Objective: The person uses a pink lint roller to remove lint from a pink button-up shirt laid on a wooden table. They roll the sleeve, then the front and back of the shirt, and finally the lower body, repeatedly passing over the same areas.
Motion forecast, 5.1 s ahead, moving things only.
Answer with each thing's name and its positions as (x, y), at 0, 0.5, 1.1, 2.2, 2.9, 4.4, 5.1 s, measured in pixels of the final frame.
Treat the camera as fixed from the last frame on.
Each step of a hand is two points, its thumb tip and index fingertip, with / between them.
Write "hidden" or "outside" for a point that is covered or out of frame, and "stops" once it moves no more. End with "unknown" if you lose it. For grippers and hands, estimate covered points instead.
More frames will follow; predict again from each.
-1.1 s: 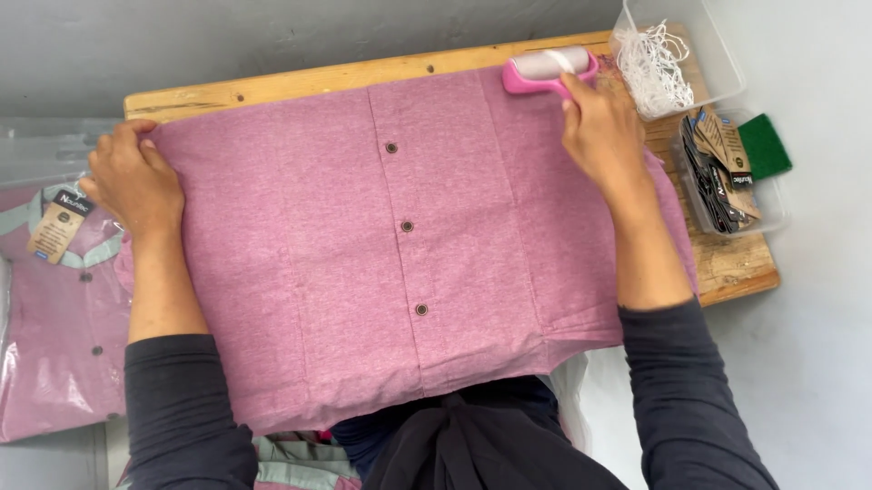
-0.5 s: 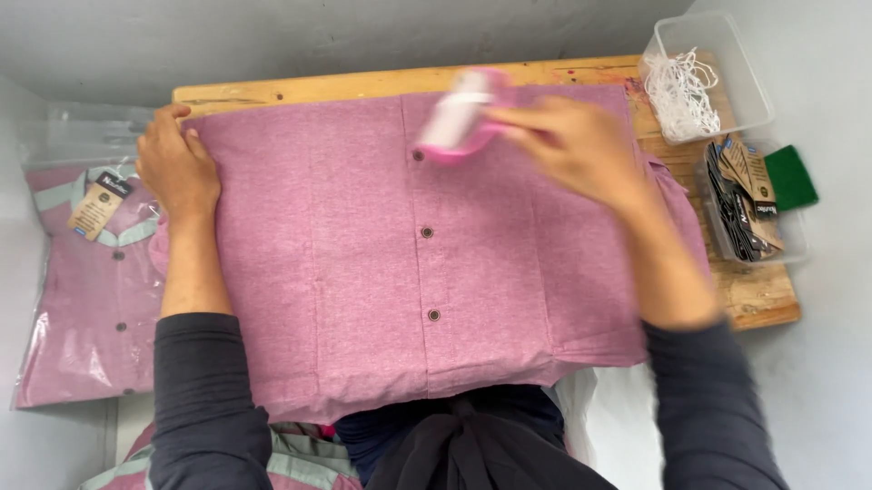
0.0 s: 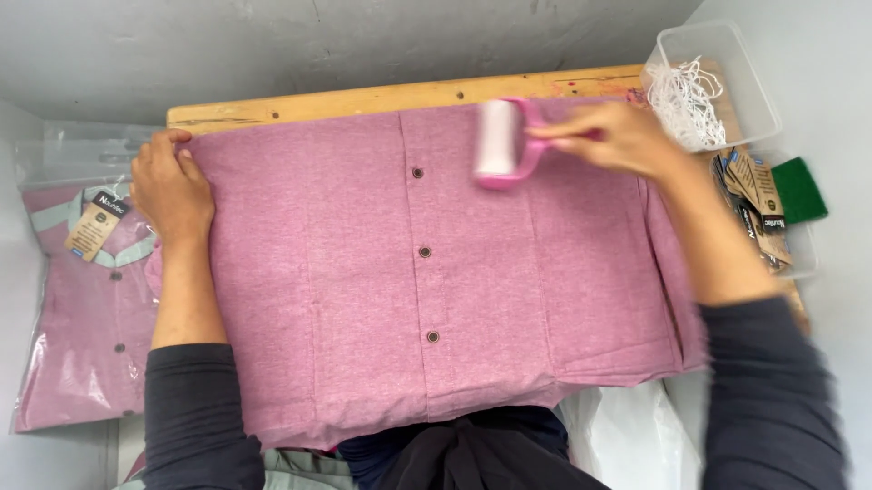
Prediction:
pink lint roller: (525, 142) (452, 242) (520, 305) (213, 342) (203, 249) (616, 241) (639, 275)
left hand: (180, 159)/(184, 140) (185, 153)/(191, 136) (234, 239)/(210, 200) (183, 419)/(165, 410) (337, 409)/(324, 381) (188, 156)/(188, 136) (186, 150)/(188, 131)
right hand: (551, 149)/(533, 136) (500, 250)/(474, 238) (574, 328)/(546, 311) (253, 349)/(224, 345) (242, 262)/(214, 252) (654, 274)/(625, 232) (671, 316)/(655, 274)

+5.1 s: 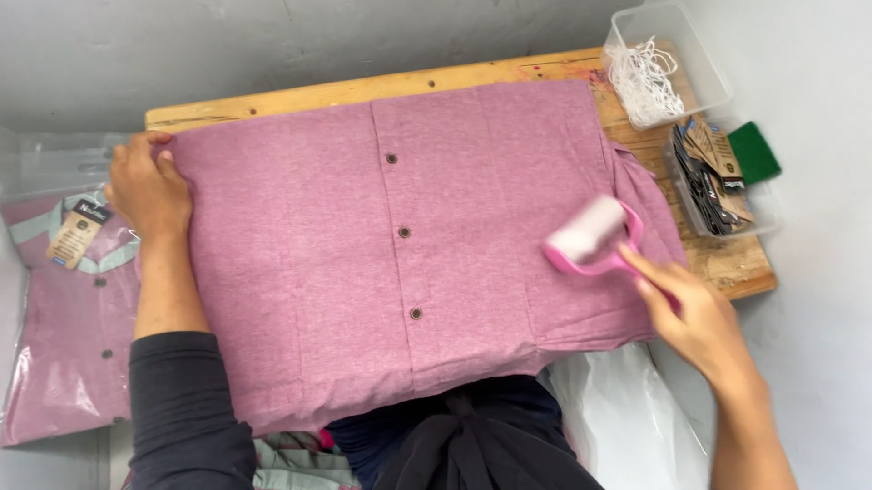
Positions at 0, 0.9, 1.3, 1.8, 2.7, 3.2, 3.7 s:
pink lint roller: (606, 248) (745, 186) (740, 180) (740, 180) (457, 312) (563, 293) (600, 288)
pink button-up shirt: (405, 237) (405, 237) (401, 233) (397, 202) (392, 219) stops
left hand: (163, 159)/(164, 141) (162, 355)/(149, 331) (187, 262)/(160, 264) (172, 232)/(145, 229) (163, 388)/(144, 375) (155, 391)/(134, 374) (150, 395)/(134, 372)
right hand: (638, 283)/(620, 245) (723, 231)/(742, 211) (584, 203)/(605, 195) (610, 156)/(622, 142) (501, 309)/(488, 291) (591, 295)/(587, 282) (644, 303)/(620, 269)

